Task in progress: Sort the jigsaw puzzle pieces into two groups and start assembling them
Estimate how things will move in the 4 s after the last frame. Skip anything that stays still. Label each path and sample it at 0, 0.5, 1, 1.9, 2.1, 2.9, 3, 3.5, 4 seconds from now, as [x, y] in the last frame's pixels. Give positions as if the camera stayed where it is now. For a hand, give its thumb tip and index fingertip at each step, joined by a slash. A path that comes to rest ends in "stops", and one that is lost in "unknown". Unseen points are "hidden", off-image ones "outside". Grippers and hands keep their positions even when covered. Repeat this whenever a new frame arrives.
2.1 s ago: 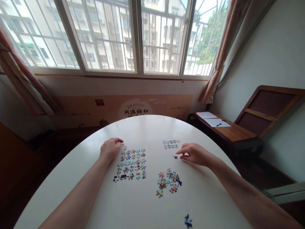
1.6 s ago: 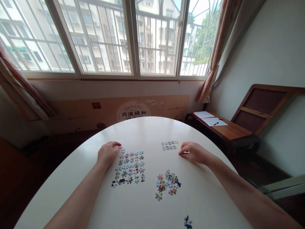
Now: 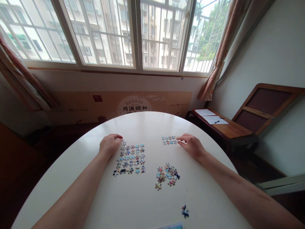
pink puzzle piece: hidden [160, 169] [167, 155] [166, 149] stops
tan multicolored puzzle piece: hidden hidden hidden hidden hidden [167, 166] [167, 166] [172, 156] [173, 150]
right hand: [179, 142]/[175, 141] [168, 167]/[160, 171] [169, 154]/[166, 156] [168, 149]/[167, 150] [168, 148]/[166, 150] [172, 164]/[167, 168] [171, 165]/[167, 168] [174, 155]/[172, 158] [174, 151]/[173, 151]

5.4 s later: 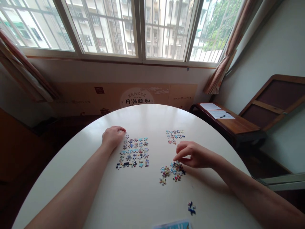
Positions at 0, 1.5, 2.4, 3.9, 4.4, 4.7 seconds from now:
pale multicolored puzzle piece: hidden [175, 162] [180, 147] [178, 142] stops
light blue puzzle piece: [173, 165] [173, 165] [173, 165] [173, 165] [183, 149] [184, 145]
right hand: [179, 161]/[174, 164] [183, 163]/[173, 162] [185, 149]/[178, 147] [180, 156]/[174, 158] [187, 150]/[184, 151] [187, 145]/[185, 147]

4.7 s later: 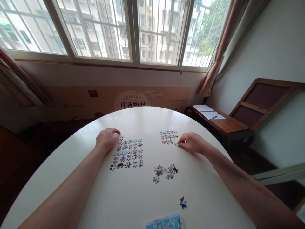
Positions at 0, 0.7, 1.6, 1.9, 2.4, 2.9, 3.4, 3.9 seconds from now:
brown multicolored puzzle piece: hidden hidden hidden hidden hidden [173, 167] [173, 168] [182, 140]
right hand: [180, 145]/[178, 147] [178, 141]/[176, 142] [174, 167]/[171, 165] [175, 173]/[171, 168] [174, 171]/[172, 170] [174, 170]/[168, 169] [175, 173]/[173, 170] [182, 141]/[183, 140]

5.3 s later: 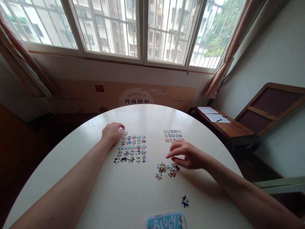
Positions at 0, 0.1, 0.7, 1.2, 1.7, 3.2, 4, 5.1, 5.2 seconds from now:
orange patterned puzzle piece: [163, 169] [163, 169] [164, 169] [166, 168] [169, 151] [169, 147] stops
yellowish patterned puzzle piece: hidden hidden hidden hidden [169, 169] [169, 169] [169, 169] [176, 152] [176, 153]
right hand: [173, 159]/[167, 161] [170, 165]/[163, 165] [166, 169]/[168, 169] [167, 168]/[168, 168] [172, 151]/[176, 156] [171, 147]/[170, 149] [172, 167]/[170, 165] [176, 151]/[177, 152] [177, 154]/[177, 155]

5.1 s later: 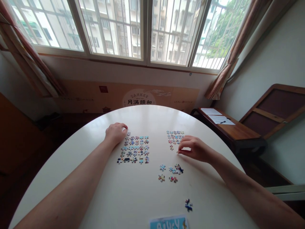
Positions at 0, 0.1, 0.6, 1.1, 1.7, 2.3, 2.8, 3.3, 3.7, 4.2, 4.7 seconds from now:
yellowish patterned puzzle piece: [179, 153] [179, 155] [178, 152] [176, 148] stops
dark multicolored puzzle piece: [178, 167] [178, 167] [178, 167] [178, 167] [178, 167] [179, 165] [181, 160] [181, 159] [184, 162] [185, 160] [185, 151]
navy and white puzzle piece: [181, 170] [181, 170] [181, 170] [181, 170] [181, 170] [180, 169] [182, 162] [182, 162] [184, 166] stops
right hand: [179, 152]/[180, 154] [180, 156]/[180, 156] [181, 152]/[178, 154] [178, 149]/[176, 150] [179, 149]/[176, 150] [182, 164]/[178, 166] [185, 161]/[181, 161] [188, 160]/[179, 160] [190, 164]/[186, 164] [191, 164]/[190, 163] [186, 149]/[183, 149]

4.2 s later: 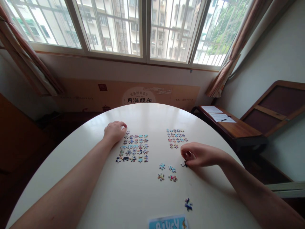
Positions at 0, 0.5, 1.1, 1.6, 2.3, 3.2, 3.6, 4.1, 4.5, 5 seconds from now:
dark multicolored puzzle piece: [185, 159] [185, 150] [181, 146] stops
navy and white puzzle piece: [184, 165] [184, 165] [184, 165] [184, 165] [184, 165] [184, 165] [185, 164] [185, 164] [185, 159] [185, 146]
right hand: [191, 162]/[190, 161] [186, 148]/[183, 148] [184, 147]/[181, 149] [182, 146]/[179, 148] [178, 146]/[175, 145] [187, 153]/[183, 154] [190, 165]/[184, 168] [190, 164]/[186, 168] [191, 159]/[188, 163] [189, 147]/[187, 149]

